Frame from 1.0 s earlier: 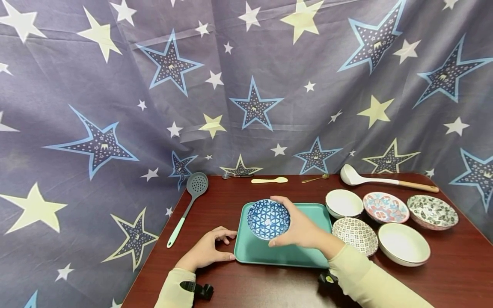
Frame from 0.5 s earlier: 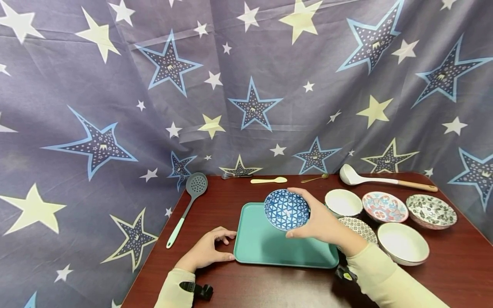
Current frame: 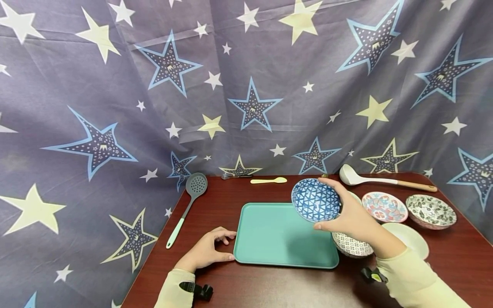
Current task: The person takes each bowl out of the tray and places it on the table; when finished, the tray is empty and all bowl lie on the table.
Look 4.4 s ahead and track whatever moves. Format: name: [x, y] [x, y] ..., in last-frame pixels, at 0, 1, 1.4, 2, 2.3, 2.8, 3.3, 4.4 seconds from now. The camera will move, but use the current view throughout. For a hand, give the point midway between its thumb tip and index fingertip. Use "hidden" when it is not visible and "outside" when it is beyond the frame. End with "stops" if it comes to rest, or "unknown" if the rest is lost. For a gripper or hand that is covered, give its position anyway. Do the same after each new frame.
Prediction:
blue patterned bowl: [316, 201] [400, 209] [434, 217] [460, 233] [461, 242] [462, 249] hidden [458, 250]
right hand: [310, 200] [394, 206] [428, 213] [459, 228] [461, 237] [461, 244] unknown

